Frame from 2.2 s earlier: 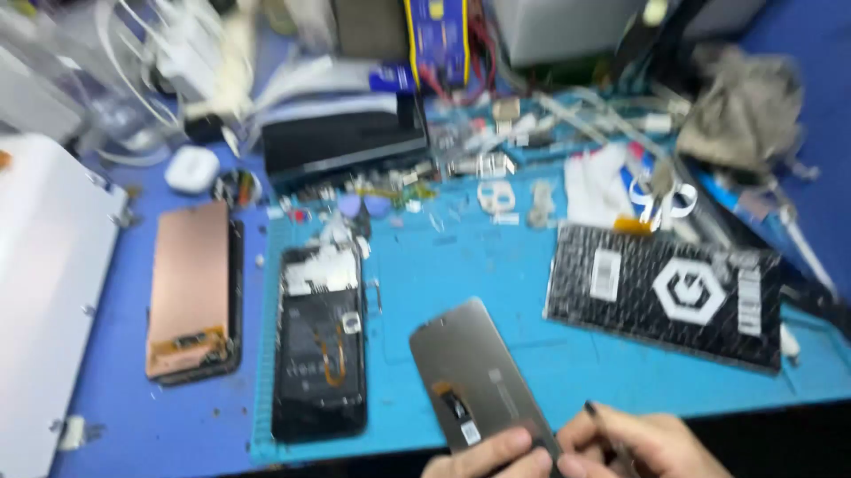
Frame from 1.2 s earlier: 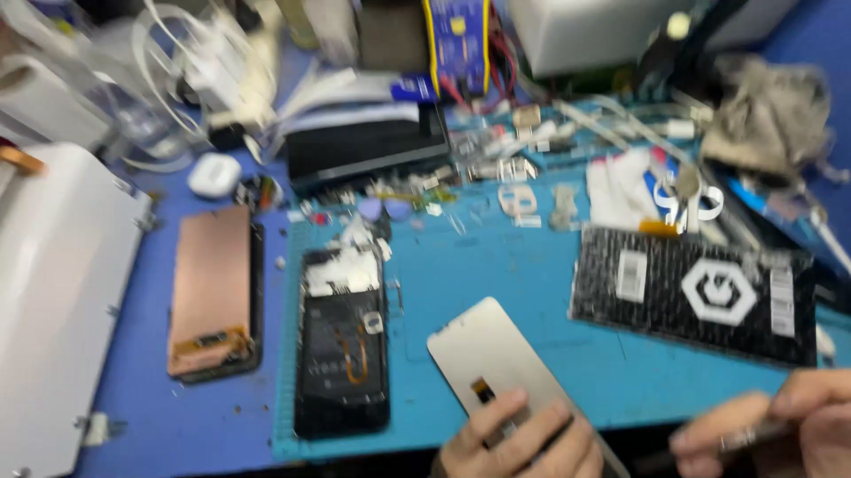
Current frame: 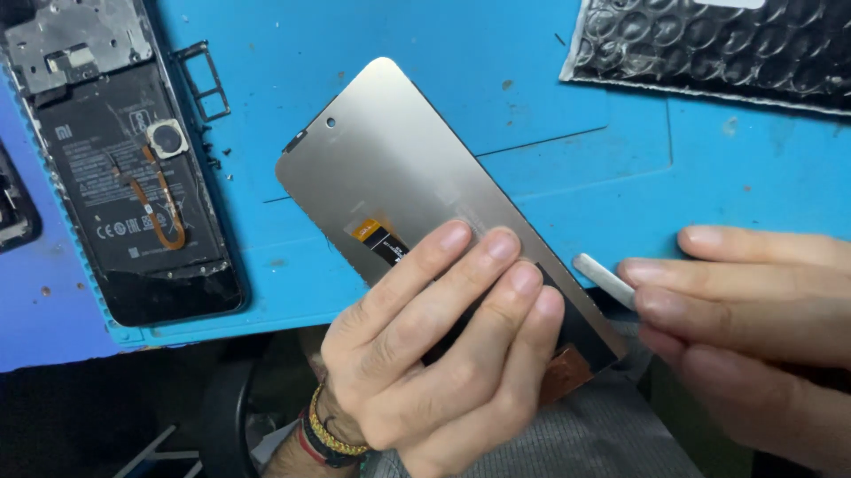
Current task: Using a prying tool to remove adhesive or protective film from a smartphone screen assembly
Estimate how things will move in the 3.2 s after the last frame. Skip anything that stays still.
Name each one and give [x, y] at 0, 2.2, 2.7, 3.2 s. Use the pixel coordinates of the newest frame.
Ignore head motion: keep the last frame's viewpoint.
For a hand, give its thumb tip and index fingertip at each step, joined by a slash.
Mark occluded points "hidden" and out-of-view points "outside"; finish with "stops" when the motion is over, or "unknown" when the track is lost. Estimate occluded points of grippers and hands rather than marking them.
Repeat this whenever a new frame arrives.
silver-backed phone screen assembly: [449, 242] [448, 257] [445, 254] [449, 260]
flat metal prying tool: [628, 293] hidden hidden [622, 314]
left hand: [541, 305]/[559, 302] [537, 318]/[552, 329] [530, 318]/[550, 327] [530, 330]/[557, 330]

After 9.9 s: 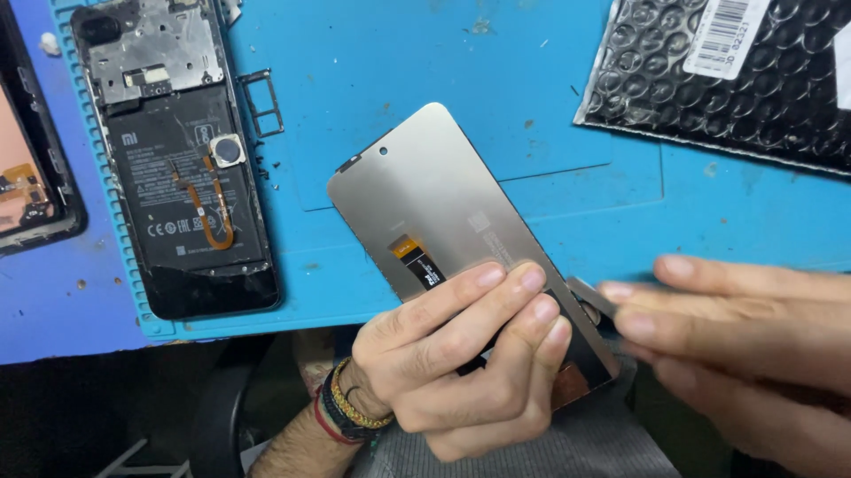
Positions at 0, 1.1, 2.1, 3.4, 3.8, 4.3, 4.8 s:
silver-backed phone screen assembly: [469, 264] [470, 268] [472, 272] [471, 271] [475, 275] [474, 311] [517, 302]
flat metal prying tool: [606, 309] [587, 287] [597, 293] [584, 277] [612, 310] outside [790, 247]
left hand: [544, 337]/[560, 337] [541, 338]/[555, 339] [537, 347]/[558, 342] [539, 348]/[557, 344] [539, 354]/[559, 349] [576, 392]/[571, 405] [624, 415]/[696, 448]
right hand: [668, 380]/[617, 321] [679, 388]/[651, 366] [671, 374]/[647, 373] [657, 351]/[620, 322] [676, 375]/[630, 337] outside [659, 275]/[670, 318]

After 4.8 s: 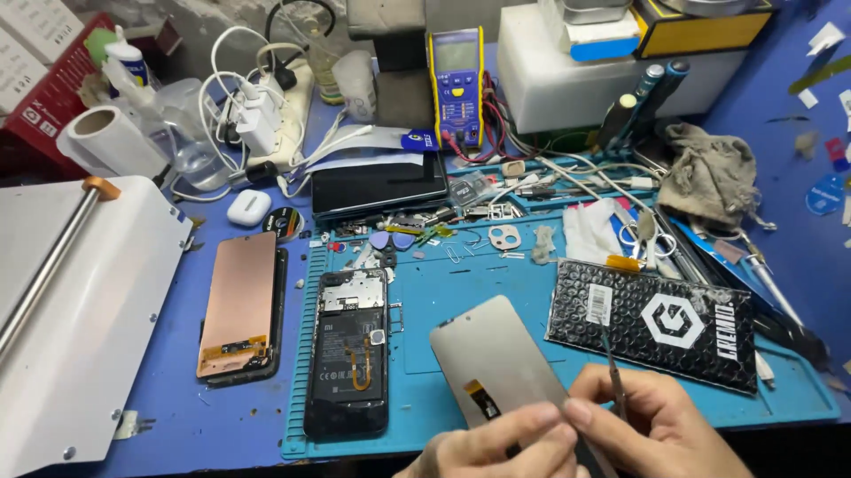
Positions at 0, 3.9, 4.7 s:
silver-backed phone screen assembly: [519, 405] [484, 349] [472, 340]
flat metal prying tool: [617, 388] hidden [663, 365]
left hand: [562, 442]/[582, 441] [505, 339]/[472, 300] [490, 325]/[452, 293]
right hand: [575, 401]/[588, 427] [658, 416]/[620, 412] [626, 344]/[619, 356]

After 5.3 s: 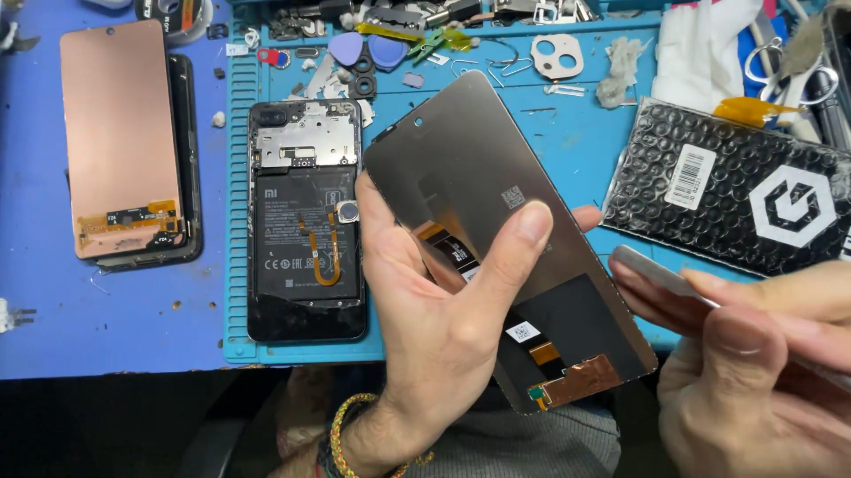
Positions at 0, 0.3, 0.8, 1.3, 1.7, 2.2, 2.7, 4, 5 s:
silver-backed phone screen assembly: [508, 246] [491, 240] [478, 235] [476, 231] [481, 230] [480, 230] [482, 233] [483, 233] [489, 236]
flat metal prying tool: [771, 335] [757, 355] [756, 360] [731, 298] [753, 331] [753, 339] [751, 332] [757, 343] [760, 353]
left hand: [542, 208]/[467, 139] [517, 203]/[450, 146] [521, 203]/[433, 150] [505, 195]/[425, 147] [514, 200]/[425, 143] [517, 200]/[412, 142] [518, 200]/[430, 149] [520, 209]/[396, 142] [529, 203]/[433, 145]
right hand: [708, 301]/[701, 320] [730, 301]/[699, 331] [704, 287]/[680, 347] [768, 283]/[702, 282] [720, 267]/[676, 327] [725, 280]/[676, 323] [717, 266]/[686, 332] [708, 265]/[676, 335] [695, 275]/[681, 324]

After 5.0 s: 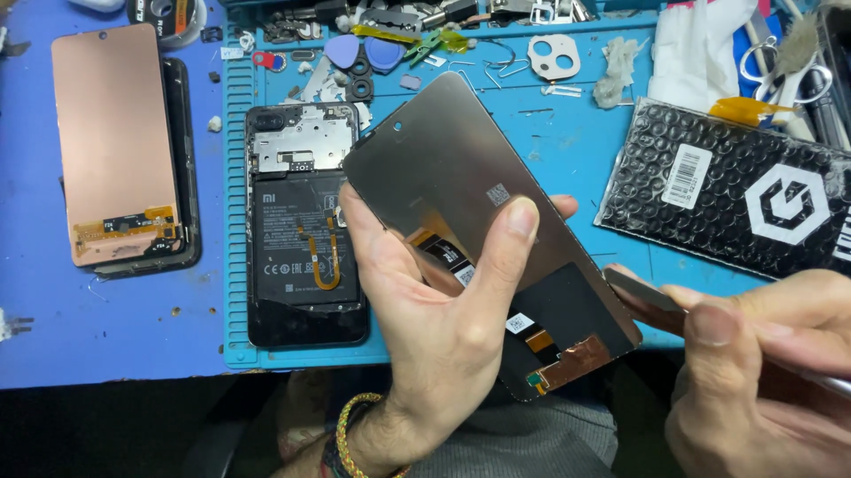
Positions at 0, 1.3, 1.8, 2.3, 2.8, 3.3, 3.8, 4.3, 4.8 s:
silver-backed phone screen assembly: [491, 240] [492, 237] [496, 239] [506, 248] [507, 271] [523, 270] [515, 265] stops
flat metal prying tool: [758, 352] [754, 348] [757, 337] [770, 335] [801, 330] [802, 330] [812, 361] [806, 370] [813, 370]
left hand: [530, 208]/[434, 150] [526, 199]/[446, 153] [536, 204]/[450, 151] [540, 205]/[456, 151] [552, 212]/[411, 133] [556, 213]/[441, 136] [556, 215]/[445, 148] [552, 216]/[433, 145] [562, 220]/[440, 142]
right hand: [694, 275]/[680, 323] [695, 268]/[673, 328] [696, 267]/[735, 323] [700, 262]/[767, 315] [706, 278]/[778, 329] [717, 283]/[786, 329] [712, 289]/[781, 342] [717, 300]/[791, 349] [719, 300]/[786, 346]

